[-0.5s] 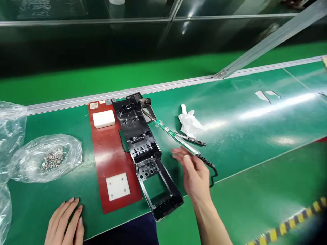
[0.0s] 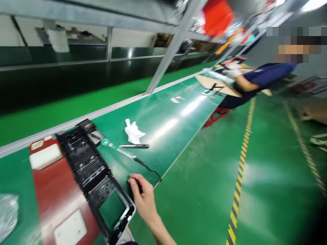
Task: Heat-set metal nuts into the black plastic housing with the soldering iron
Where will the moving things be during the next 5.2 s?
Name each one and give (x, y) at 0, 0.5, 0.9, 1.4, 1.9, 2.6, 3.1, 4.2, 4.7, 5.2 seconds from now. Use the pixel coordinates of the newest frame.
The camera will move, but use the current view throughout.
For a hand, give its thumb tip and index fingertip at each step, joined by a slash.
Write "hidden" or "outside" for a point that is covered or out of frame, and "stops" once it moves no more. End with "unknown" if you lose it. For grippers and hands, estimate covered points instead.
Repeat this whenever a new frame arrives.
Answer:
black plastic housing: (95, 177) (95, 177) (95, 177) (98, 172) (62, 190) (47, 183) stops
right hand: (133, 177)/(129, 176) (132, 188)/(124, 182) (116, 177)/(109, 165) (104, 165)/(99, 163) (74, 176)/(68, 177) (84, 188)/(82, 181) (76, 201)/(66, 190) (89, 211)/(82, 205) (109, 208)/(104, 199) (98, 193)/(89, 192)

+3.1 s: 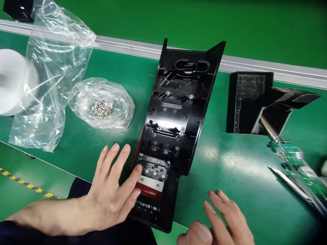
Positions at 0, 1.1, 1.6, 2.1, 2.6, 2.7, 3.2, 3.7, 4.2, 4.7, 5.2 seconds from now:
black plastic housing: (169, 136) (169, 136) (169, 136) (169, 136) (167, 153) (164, 150) (171, 130) (180, 138) (180, 131) (184, 125) (184, 125)
right hand: (202, 216)/(209, 199) outside/(206, 228) outside outside (196, 139)/(179, 138) (191, 134)/(178, 139) (191, 114)/(183, 119) (205, 158)/(200, 158) (180, 181)/(174, 180) (174, 166)/(168, 169) (172, 164)/(167, 166)

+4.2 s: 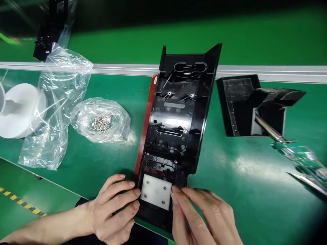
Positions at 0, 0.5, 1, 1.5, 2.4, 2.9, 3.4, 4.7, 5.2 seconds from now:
black plastic housing: (171, 140) (176, 133) (177, 133) (178, 133) (178, 130) (172, 138) (170, 145) hidden hidden
empty clear plastic bag: (54, 105) (54, 105) (54, 105) (54, 105) (54, 105) (54, 105) (54, 105) (61, 128) (92, 186)
left hand: (124, 216)/(136, 206) (127, 206)/(138, 202) (129, 208)/(138, 205) (128, 204)/(140, 204) (132, 195)/(137, 203) (117, 204)/(125, 207) (90, 180)/(101, 181) outside/(15, 163) (25, 209)/(54, 189)
right hand: (178, 192)/(172, 192) (172, 177)/(167, 180) (170, 174)/(165, 177) (154, 176)/(143, 170) (165, 173)/(169, 167) (209, 170)/(206, 172) (195, 129)/(177, 125) unknown

